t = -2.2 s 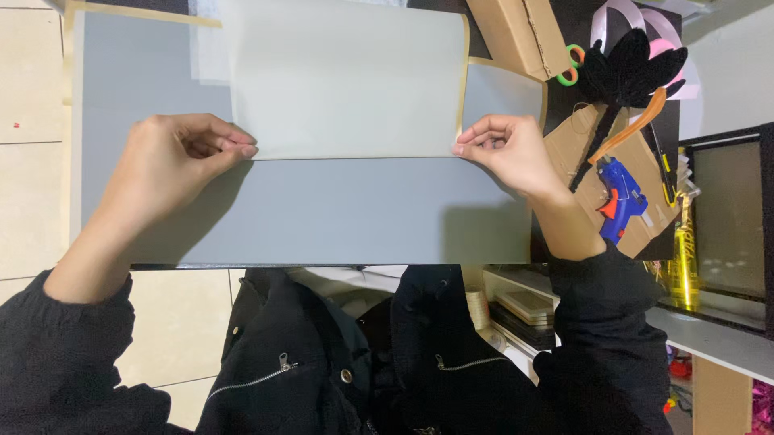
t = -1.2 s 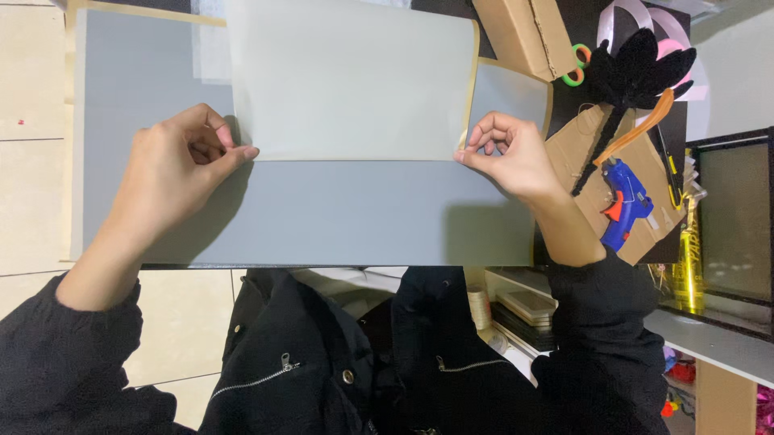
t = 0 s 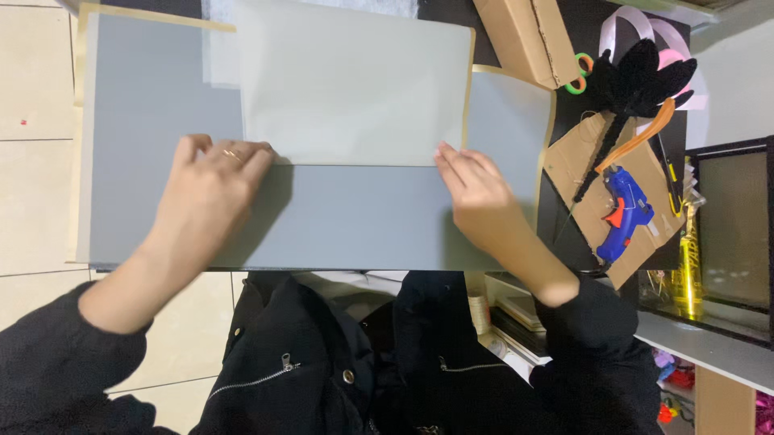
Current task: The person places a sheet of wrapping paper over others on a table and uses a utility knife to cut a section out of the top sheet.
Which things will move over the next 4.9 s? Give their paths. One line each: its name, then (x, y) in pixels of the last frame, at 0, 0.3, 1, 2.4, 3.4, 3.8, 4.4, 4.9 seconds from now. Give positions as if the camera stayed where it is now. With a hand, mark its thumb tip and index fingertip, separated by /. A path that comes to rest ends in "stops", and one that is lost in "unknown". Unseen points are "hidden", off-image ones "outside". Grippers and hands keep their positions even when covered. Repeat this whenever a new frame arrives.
left hand: (237, 172)/(263, 158) (306, 198)/(337, 155) (355, 213)/(346, 177) (286, 204)/(257, 159) (363, 221)/(359, 159) (297, 222)/(273, 153) (343, 220)/(339, 160) (329, 208)/(331, 157)
right hand: (474, 177)/(439, 156) (383, 226)/(386, 163) (362, 219)/(364, 164) (427, 220)/(451, 168) (434, 217)/(460, 168) (434, 218)/(457, 170) (328, 238)/(349, 169) (412, 229)/(448, 165)

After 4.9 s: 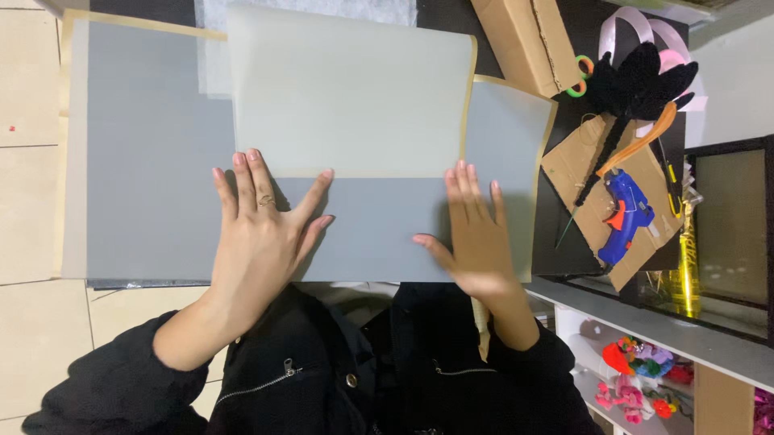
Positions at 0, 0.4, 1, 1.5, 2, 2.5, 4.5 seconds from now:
pale translucent gold-edged wrapping sheet: (350, 100) (350, 100) (354, 103) (349, 101) (352, 101) (351, 102) (378, 180)
left hand: (329, 218)/(331, 168) (294, 196)/(276, 171) (335, 122)/(323, 123) (351, 126)/(356, 62) (347, 75)/(365, 36) (345, 94)/(298, 8) unknown
right hand: (414, 237)/(449, 172) (428, 221)/(446, 164) (413, 122)/(400, 102) (417, 115)/(372, 75) (397, 80)/(365, 49) (396, 104)/(425, 31) (608, 253)/(649, 266)

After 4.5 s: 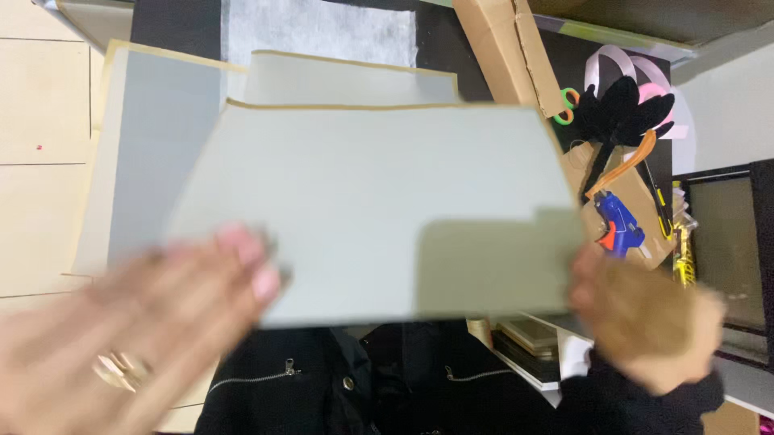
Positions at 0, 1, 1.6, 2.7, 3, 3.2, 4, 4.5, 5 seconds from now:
pale translucent gold-edged wrapping sheet: (381, 193) (357, 164) (357, 159) (320, 181) (307, 151) (306, 150) (309, 153) (300, 155) (300, 147)
right hand: (594, 263)/(633, 276) (471, 282)/(445, 264) (470, 269)/(451, 255) (477, 196)/(480, 189) (459, 137)/(459, 127) (455, 135)/(452, 124) (429, 235)/(414, 200) (452, 179)/(449, 133) (460, 169)/(447, 133)

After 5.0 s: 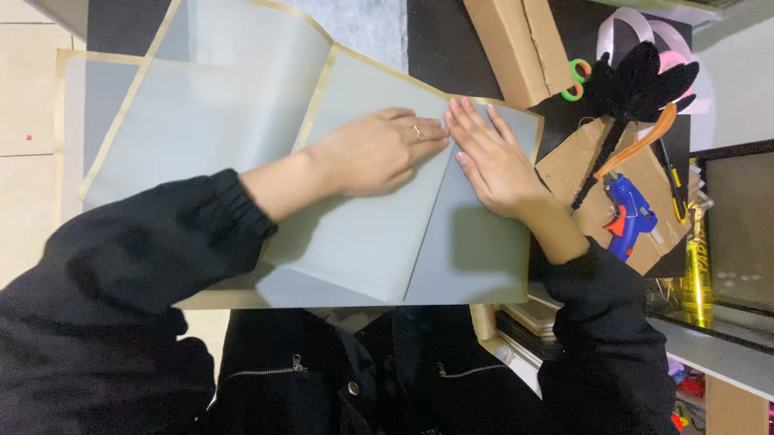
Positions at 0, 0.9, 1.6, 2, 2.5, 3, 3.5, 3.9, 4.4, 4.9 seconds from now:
pale translucent gold-edged wrapping sheet: (281, 135) (280, 153) (278, 159) (274, 163) (271, 171) (268, 148) (276, 154) (279, 158) (294, 150) (297, 143)
left hand: (414, 165)/(441, 144) (401, 241)/(430, 224) (376, 322)/(414, 285) (384, 324)/(400, 263) (359, 326)/(375, 269) (424, 195)/(451, 175) (386, 297)/(424, 272) (372, 306)/(414, 291) (369, 323)/(412, 292) (317, 172)/(337, 128)
right hand: (456, 155)/(441, 116) (457, 156)/(441, 119) (463, 154)/(444, 117) (452, 164)/(444, 118) (449, 167)/(441, 118) (459, 156)/(444, 118) (461, 154)/(445, 116) (471, 149)/(475, 106) (445, 141)/(477, 105) (432, 111)/(474, 42)

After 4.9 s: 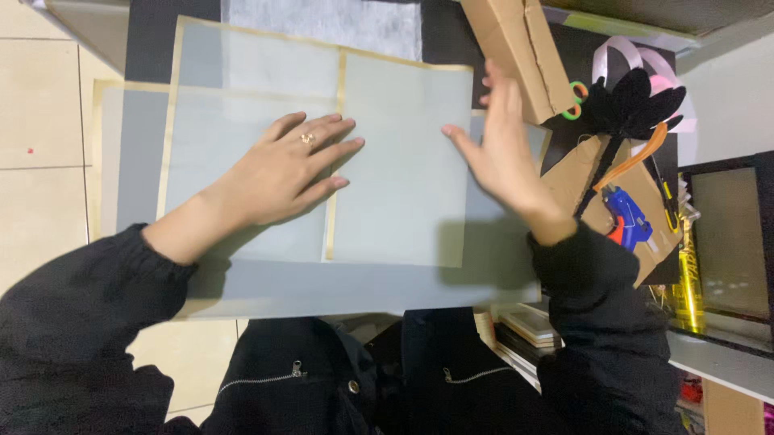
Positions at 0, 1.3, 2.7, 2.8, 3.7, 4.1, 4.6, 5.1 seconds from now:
pale translucent gold-edged wrapping sheet: (322, 155) (319, 148) (323, 142) (322, 143) (322, 128) (322, 119) stops
left hand: (344, 181)/(361, 141) (346, 178)/(347, 129) (441, 164)/(435, 97) (441, 165)/(436, 97) (462, 145)/(475, 108) (467, 108)/(477, 80) (463, 106)/(477, 80) (462, 104)/(477, 80)
right hand: (445, 126)/(485, 64) (408, 142)/(442, 78) (423, 222)/(442, 154) (426, 228)/(443, 160) (425, 226)/(444, 161) (426, 226)/(445, 159) (470, 128)/(467, 125) (467, 148)/(466, 126)

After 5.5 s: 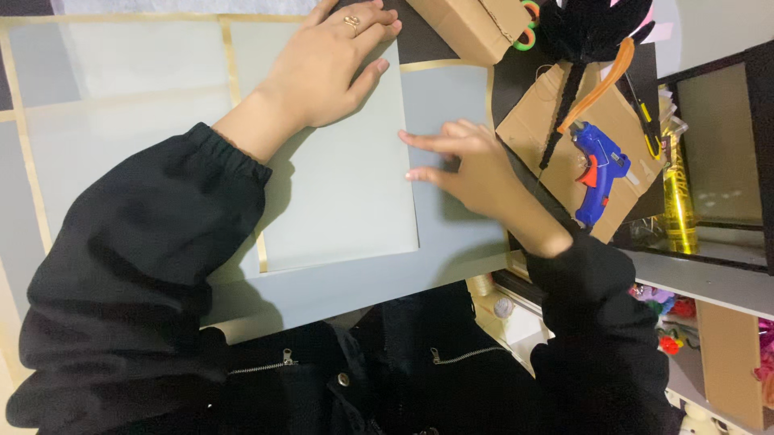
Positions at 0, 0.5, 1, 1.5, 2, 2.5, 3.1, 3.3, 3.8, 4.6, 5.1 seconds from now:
black and yellow utility knife: (645, 118) (645, 118) (645, 118) (645, 118) (645, 118) (645, 118) (673, 111) (692, 170) (487, 245) (449, 286) (443, 280)
left hand: (382, 63)/(395, 29) (382, 64)/(395, 28) (385, 68)/(394, 29) (398, 88)/(393, 25) (401, 135)/(399, 21) (403, 141)/(399, 22) (403, 139)/(396, 18) (403, 139)/(394, 19) (403, 139)/(393, 21) (404, 138)/(400, 23) (405, 139)/(389, 56)
right hand: (408, 176)/(402, 135) (411, 233)/(403, 174) (417, 248)/(411, 200) (417, 272)/(417, 240) (422, 276)/(419, 253) (671, 121)/(668, 115) (679, 112)/(682, 108) (701, 173)/(682, 179) (491, 268)/(488, 278) (466, 302)/(462, 291) (456, 298)/(455, 283)

